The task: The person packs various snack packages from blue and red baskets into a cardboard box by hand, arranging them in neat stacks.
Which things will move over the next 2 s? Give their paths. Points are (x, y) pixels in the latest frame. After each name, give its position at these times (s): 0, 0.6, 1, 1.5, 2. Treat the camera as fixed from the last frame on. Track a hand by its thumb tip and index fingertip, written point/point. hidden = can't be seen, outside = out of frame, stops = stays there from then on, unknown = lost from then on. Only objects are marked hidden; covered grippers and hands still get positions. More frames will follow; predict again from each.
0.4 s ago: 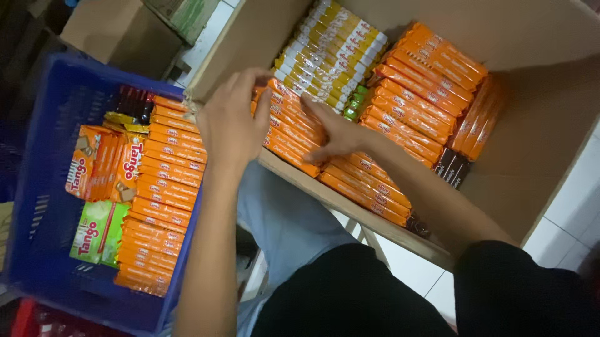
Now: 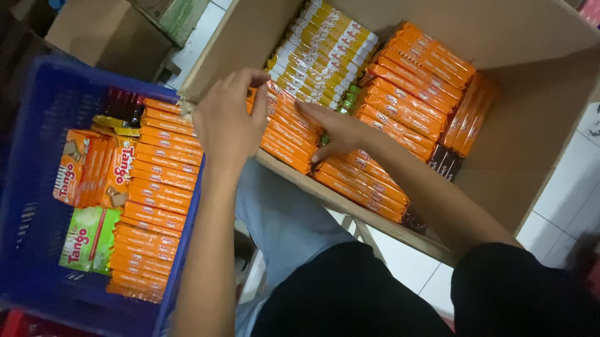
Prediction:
left hand: (262, 91)/(266, 86) (255, 84)/(264, 76) (176, 103)/(177, 79) (155, 276)/(160, 275) (151, 273)/(169, 272)
right hand: (308, 168)/(297, 105) (324, 106)/(322, 105) (281, 27)/(238, 44) (144, 219)/(134, 205) (157, 238)/(172, 231)

